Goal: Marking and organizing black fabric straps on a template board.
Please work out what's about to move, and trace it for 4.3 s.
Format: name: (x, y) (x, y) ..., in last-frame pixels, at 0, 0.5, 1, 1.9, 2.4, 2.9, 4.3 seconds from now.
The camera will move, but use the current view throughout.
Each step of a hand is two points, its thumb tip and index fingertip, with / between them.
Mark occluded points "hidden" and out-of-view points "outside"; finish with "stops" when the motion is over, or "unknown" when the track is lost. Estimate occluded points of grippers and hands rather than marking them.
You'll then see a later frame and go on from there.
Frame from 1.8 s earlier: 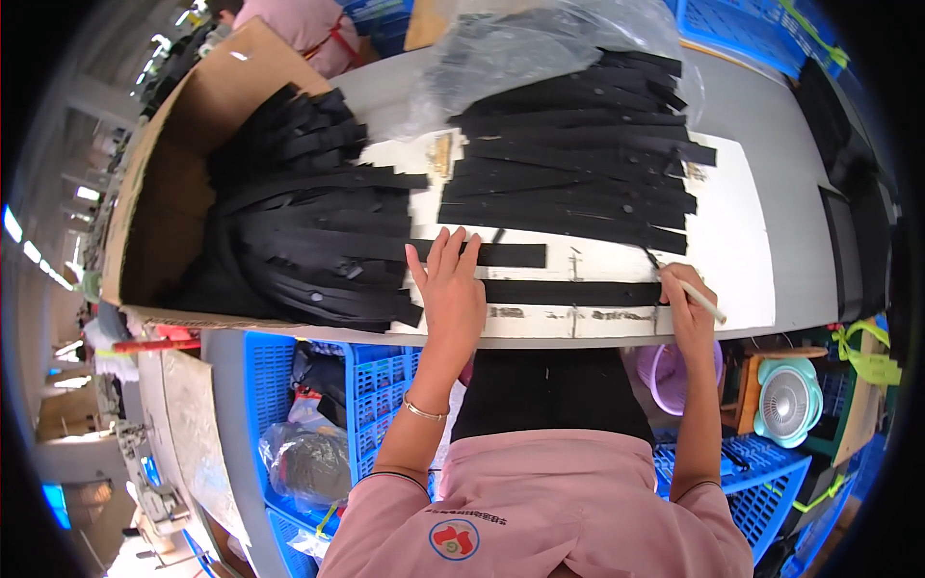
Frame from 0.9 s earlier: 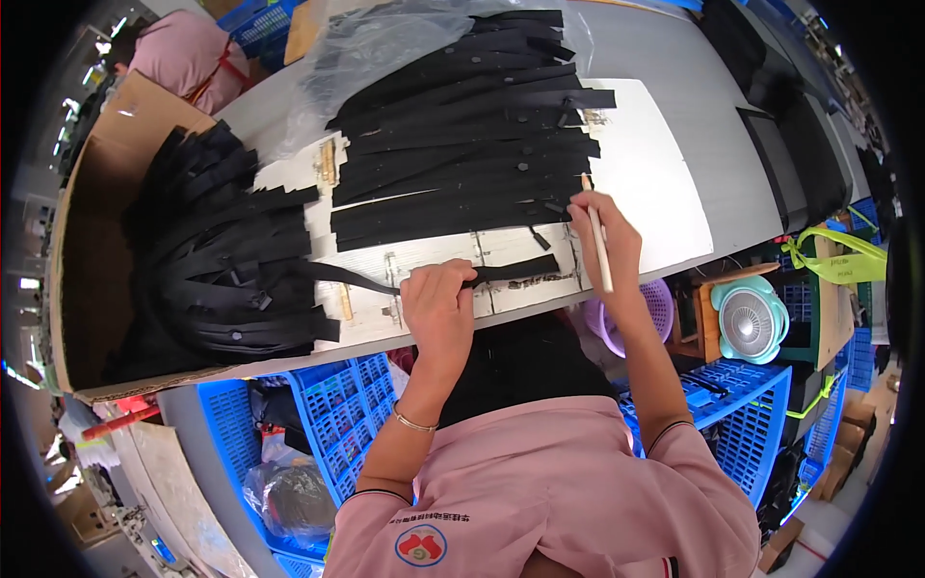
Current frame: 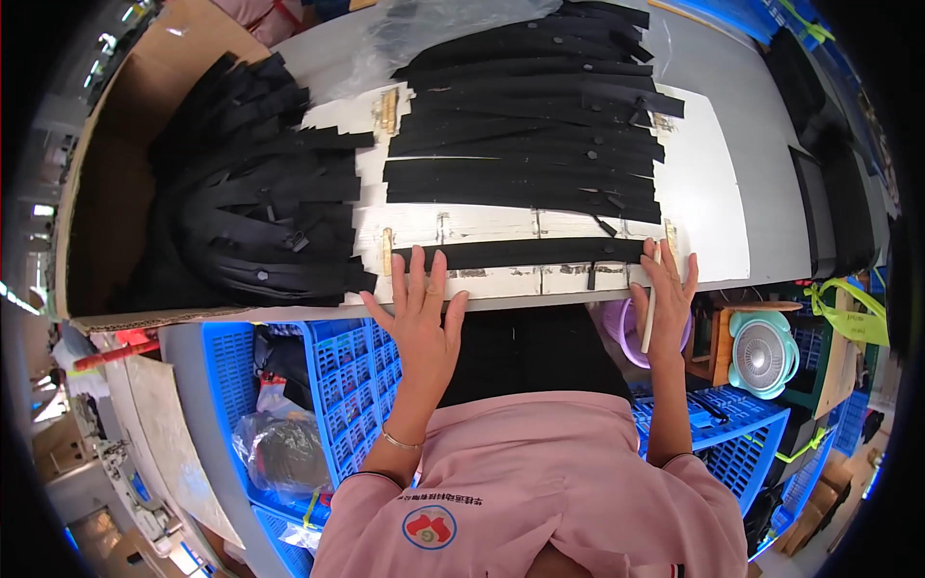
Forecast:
white marking pencil: (653, 301) (607, 277) (501, 242) (501, 247) (600, 235) (591, 239) (669, 245)
left hand: (466, 297)/(441, 257) (463, 291)/(437, 253) (468, 290)/(433, 249) (467, 290)/(432, 251) (477, 290)/(437, 248) (535, 292)/(523, 252) (609, 259)/(610, 247)
right hand: (633, 283)/(642, 261) (566, 253)/(553, 237) (462, 242)/(454, 240) (465, 255)/(461, 263) (566, 224)/(552, 234) (555, 227)/(547, 234) (642, 229)/(626, 239)

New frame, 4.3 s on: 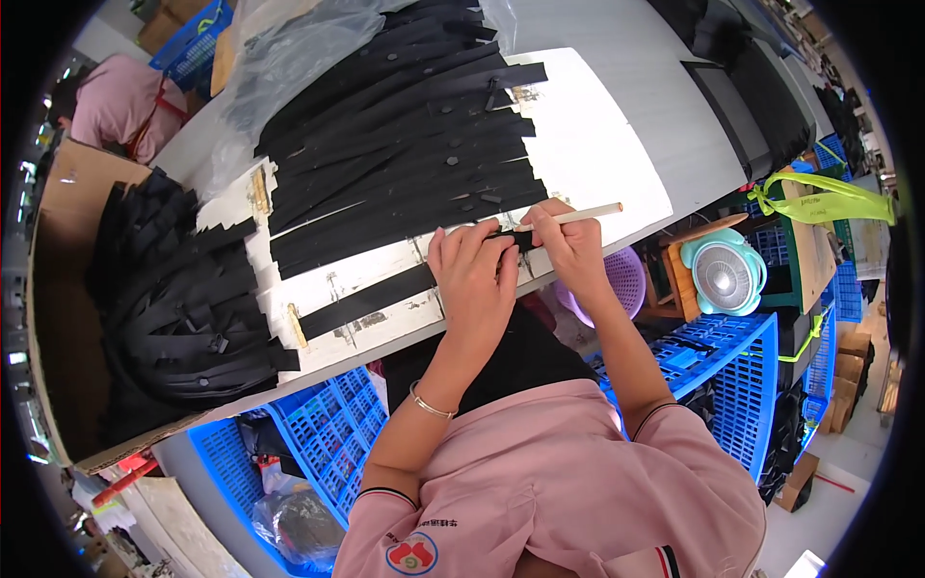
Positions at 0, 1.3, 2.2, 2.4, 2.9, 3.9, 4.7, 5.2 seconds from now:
white marking pencil: (571, 217) (589, 227) (417, 88) (407, 81) hidden hidden (476, 165) (470, 154)
black zipper strap: (426, 275) (398, 184) hidden hidden hidden hidden hidden hidden
stack of black zipper straps: (402, 142) (391, 114) (364, 66) (340, 57) (324, 38) (285, 50) (283, 76) (283, 76)
clear plastic bag: (311, 58) (311, 58) (318, 15) (272, 20) (210, 66) (223, 41) (260, 70) (260, 70)
left hand: (511, 254)/(508, 242) (469, 179)/(428, 114) (296, 59)/(326, 59) (284, 56)/(320, 59) (261, 59)/(300, 49) (269, 44)/(329, 52) (302, 26)/(351, 53) (211, 165)/(241, 156)
right hand: (536, 211)/(524, 227) (553, 220)/(540, 239) (406, 109)/(389, 73) (393, 80)/(375, 49) (369, 12)/outside (385, 77)/(353, 41) (462, 182)/(443, 147) (456, 168)/(442, 135)

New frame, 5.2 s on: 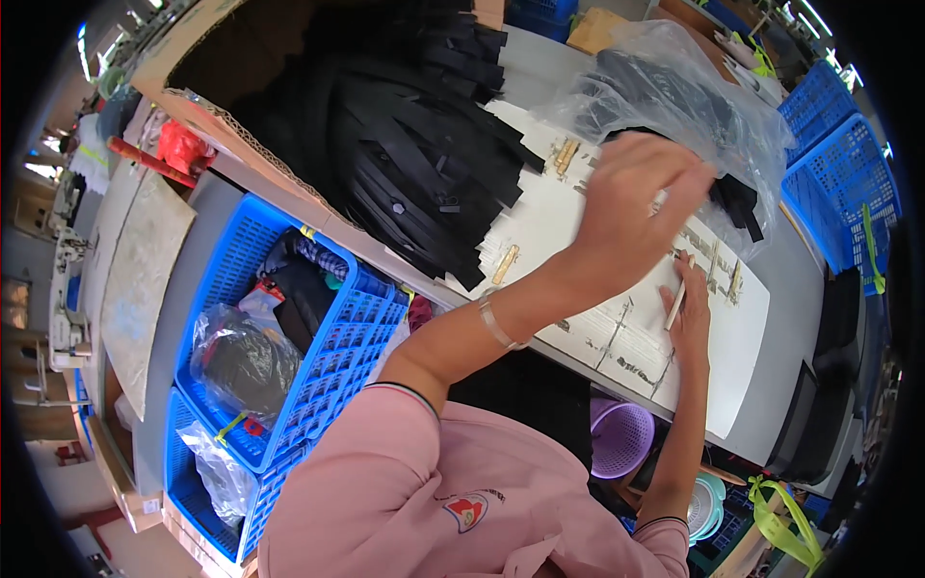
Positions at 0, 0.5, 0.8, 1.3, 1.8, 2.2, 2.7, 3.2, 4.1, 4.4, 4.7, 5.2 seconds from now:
white marking pencil: (679, 293) (676, 296) (678, 295) (633, 314) (503, 307) (541, 314) (552, 302) (693, 381) (721, 413) (720, 410) (721, 409) (730, 418)
cardboard box of black straps: (354, 108) (354, 108) (353, 95) (363, 100) (366, 107) (373, 111) (388, 106) stops
black zipper strap: hidden hidden hidden hidden hidden (424, 220) (444, 222) (579, 314) (612, 344) (608, 341) (614, 337) (617, 341)
left hand: (690, 177)/(685, 186) (427, 224)/(355, 223) (444, 219)/(379, 216) (446, 247)/(383, 227) (442, 262)/(373, 240) (449, 274)/(390, 242) (486, 293)/(469, 255) (521, 290)/(511, 243) (496, 261)/(503, 217) (503, 281)/(521, 255) (529, 346)/(548, 300) (530, 343)/(535, 292)
right hand: (664, 290)/(678, 265) (659, 291)/(675, 265) (660, 291)/(676, 265) (610, 294)/(626, 270) (484, 301)/(494, 278) (519, 296)/(524, 279) (530, 289)/(539, 271) (673, 357)/(680, 345) (709, 389)/(720, 377) (708, 385)/(718, 374) (707, 386)/(719, 373) (713, 395)/(727, 383)

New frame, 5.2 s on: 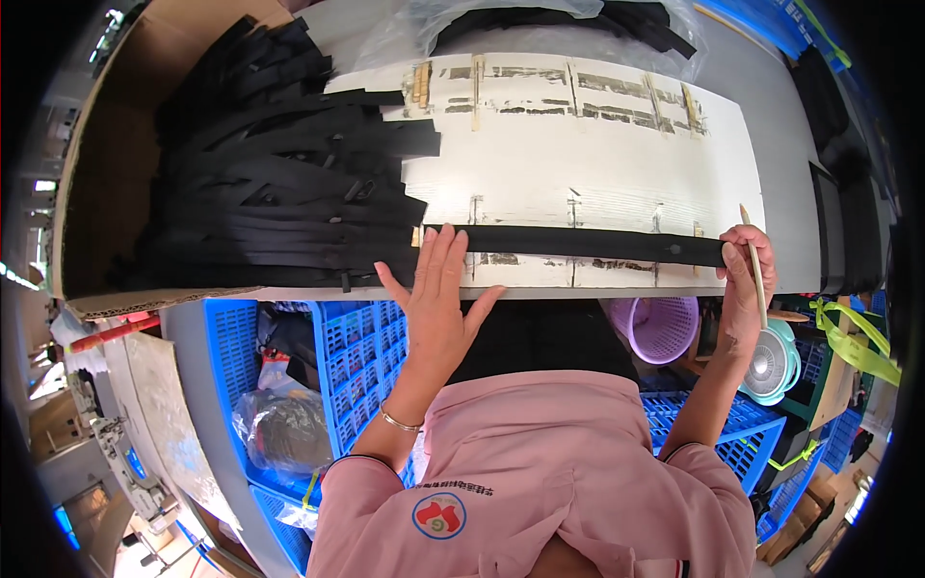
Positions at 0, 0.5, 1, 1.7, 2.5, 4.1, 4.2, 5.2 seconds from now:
white marking pencil: (756, 267) (726, 277) (693, 292) (534, 223) (531, 235) (620, 234) (619, 235) (700, 237)
black zipper strap: (581, 243) (560, 243) stops
left hand: (494, 289)/(466, 238) (477, 288)/(442, 238) (479, 287)/(445, 237) (499, 288)/(459, 236) (499, 287)/(460, 236) (567, 296)/(554, 243) (567, 296)/(555, 242) (638, 260)/(641, 235)
right hand: (725, 247)/(735, 228) (708, 247)/(719, 236) (686, 269)/(686, 255) (493, 223)/(489, 222) (488, 238)/(489, 246) (584, 229)/(580, 240) (583, 229)/(579, 240) (674, 226)/(661, 232)

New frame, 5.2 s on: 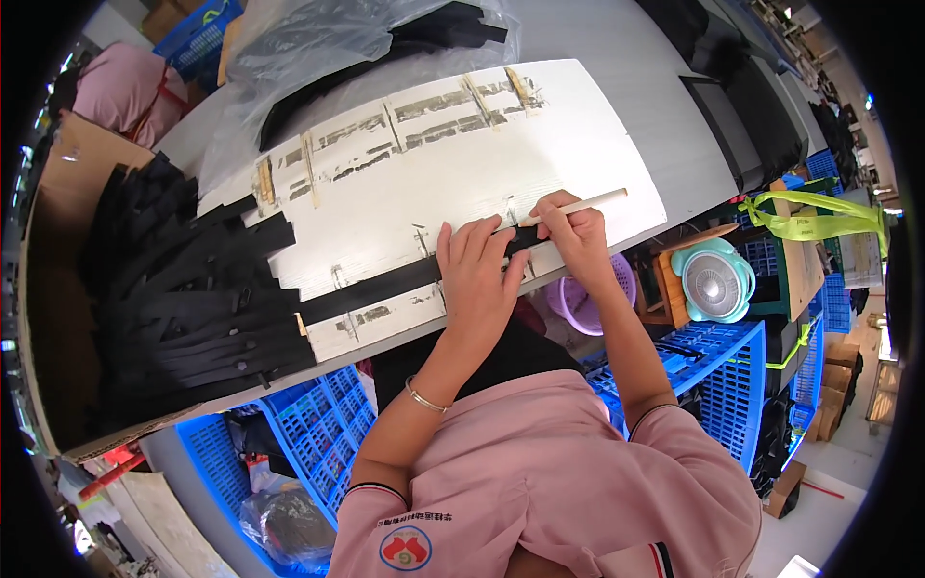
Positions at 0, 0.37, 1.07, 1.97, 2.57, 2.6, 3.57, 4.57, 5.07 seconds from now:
white marking pencil: (574, 207) (568, 210) (573, 215) (529, 177) (524, 208) (514, 223) (592, 256) stops
black zipper strap: (431, 270) (431, 270) (431, 270) (410, 159) stops
black zipper strap: hidden hidden hidden hidden (254, 354) (264, 351) (443, 270) (450, 265) (433, 269)
left hand: (517, 257)/(508, 233) (508, 249)/(508, 234) (512, 250)/(510, 230) (294, 366)/(285, 330) (330, 326)/(326, 298) (339, 323)/(336, 294) (395, 339)/(352, 303) (299, 323)/(294, 297) (362, 336)/(343, 305)
right hand: (542, 208)/(532, 219) (533, 211)/(527, 221) (540, 220)/(535, 232) (497, 170)/(508, 152) (494, 191)/(497, 177) (482, 208)/(483, 195) (570, 244)/(571, 229) stops

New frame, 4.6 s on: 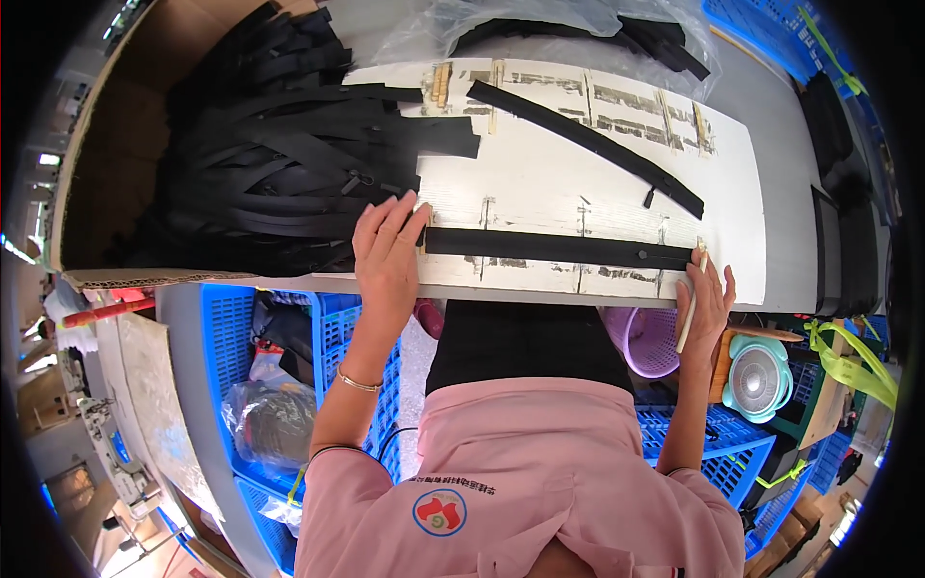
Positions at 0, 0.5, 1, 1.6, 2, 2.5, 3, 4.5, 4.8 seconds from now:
white marking pencil: (692, 303) (690, 303) (689, 302) (614, 305) (671, 306) (644, 290) (550, 225) (643, 237) (635, 238)
left hand: (412, 236)/(423, 208) (473, 277)/(472, 239) (488, 279)/(473, 234) (477, 279)/(467, 237) (475, 276)/(464, 236) (484, 277)/(471, 236) (494, 276)/(476, 235) (487, 276)/(472, 237) (482, 276)/(472, 239)
right hand: (683, 283)/(690, 270) (684, 281)/(690, 267) (683, 281)/(690, 267) (599, 283)/(606, 262) (656, 293)/(677, 273) (616, 253)/(612, 239) (510, 220)/(504, 221) (613, 224)/(600, 229) (605, 227)/(593, 233)

